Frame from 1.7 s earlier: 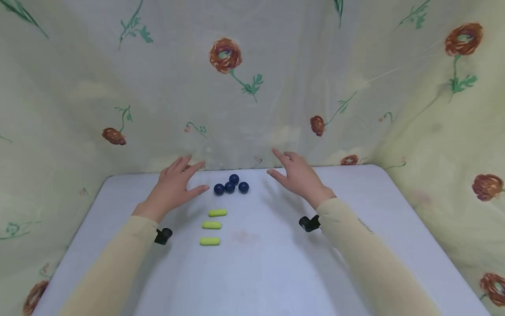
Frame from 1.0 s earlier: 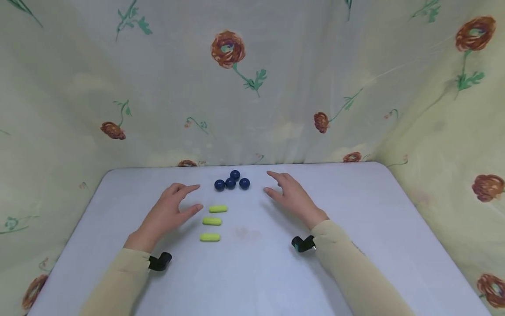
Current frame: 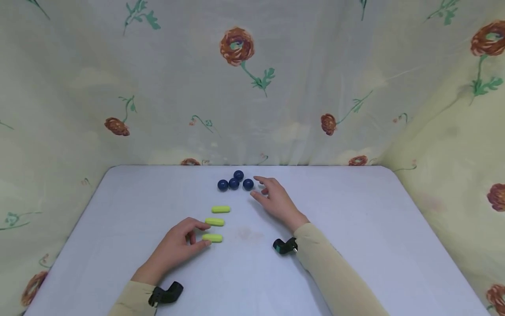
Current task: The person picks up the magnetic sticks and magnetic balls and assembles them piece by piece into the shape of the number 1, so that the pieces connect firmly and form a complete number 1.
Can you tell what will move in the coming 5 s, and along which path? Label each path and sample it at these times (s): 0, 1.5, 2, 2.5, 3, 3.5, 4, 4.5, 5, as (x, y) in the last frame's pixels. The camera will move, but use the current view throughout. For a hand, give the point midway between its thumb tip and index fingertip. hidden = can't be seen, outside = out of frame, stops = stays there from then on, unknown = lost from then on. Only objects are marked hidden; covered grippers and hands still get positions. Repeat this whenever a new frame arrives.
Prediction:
dark blue magnetic ball: (248, 184) (253, 183) (265, 189) (274, 198) (274, 202) stops
yellow-green magnetic stick: (212, 238) (212, 239) (213, 239) (213, 238) (213, 238) (212, 238) (212, 237) (221, 235) (239, 232)
right hand: (258, 183) (257, 181) (269, 186) (278, 194) (278, 198) stops

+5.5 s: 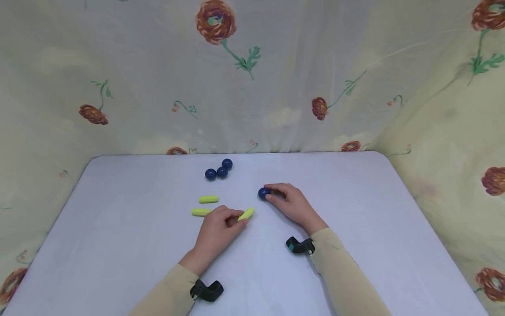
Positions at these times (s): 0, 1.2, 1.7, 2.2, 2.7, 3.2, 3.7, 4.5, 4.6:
yellow-green magnetic stick: (245, 215) (255, 203) (257, 204) stops
left hand: (251, 213) (260, 202) (261, 204) (261, 205) (262, 205) (250, 196) (221, 179) (216, 172) (217, 171)

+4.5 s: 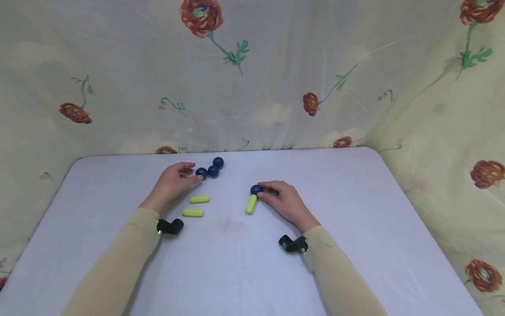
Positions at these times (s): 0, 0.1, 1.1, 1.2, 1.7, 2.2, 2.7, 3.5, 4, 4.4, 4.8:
dark blue magnetic ball: (201, 174) (201, 174) (198, 172) (196, 172) (198, 176) (204, 188) (219, 205) (237, 219) (242, 217) stops
left hand: (207, 171) (208, 170) (208, 171) (207, 171) (210, 174) (216, 185) (230, 200) (246, 214) (249, 215) stops

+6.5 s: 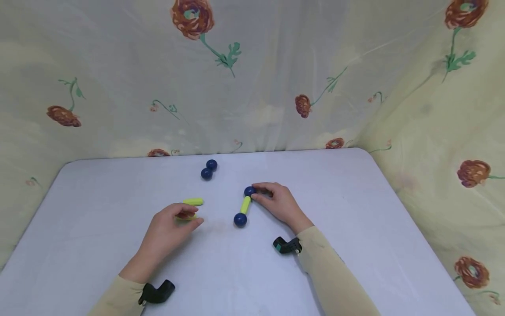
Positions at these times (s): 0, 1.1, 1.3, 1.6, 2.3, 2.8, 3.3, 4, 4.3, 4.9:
yellow-green magnetic stick: (186, 218) (186, 218) (185, 218) (189, 220) (210, 228) (219, 231) (224, 232) (232, 232) stops
left hand: (210, 213) (195, 216) (196, 217) (200, 218) (219, 226) (227, 229) (232, 230) (239, 230) stops

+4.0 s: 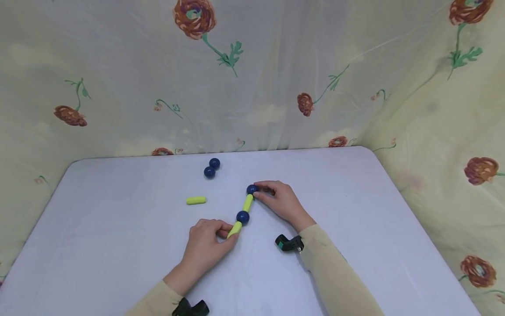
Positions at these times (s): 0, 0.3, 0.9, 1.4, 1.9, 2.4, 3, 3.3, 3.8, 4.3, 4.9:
left hand: (242, 228) (242, 227) (240, 228) (240, 228) (240, 228) (240, 230) (241, 230) (241, 230) (241, 230) (227, 217) (208, 186)
right hand: (259, 187) (259, 187) (261, 185) (256, 204) (250, 213) (250, 213) (250, 213) (250, 213) (250, 212) (250, 208) (250, 204)

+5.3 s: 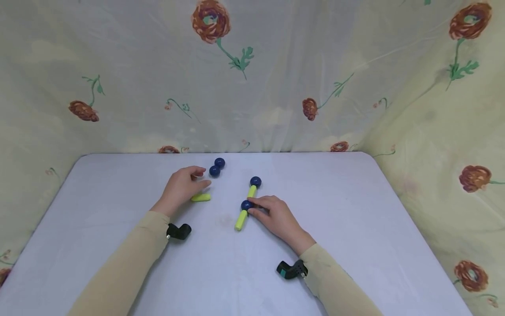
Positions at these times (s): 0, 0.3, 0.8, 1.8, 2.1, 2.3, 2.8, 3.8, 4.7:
dark blue magnetic ball: (215, 171) (215, 171) (214, 171) (203, 185) (205, 197) (205, 206) (211, 218) (222, 230) (230, 235)
left hand: (216, 176) (219, 169) (222, 170) (214, 182) (216, 195) (215, 204) (223, 215) (231, 226) (239, 232)

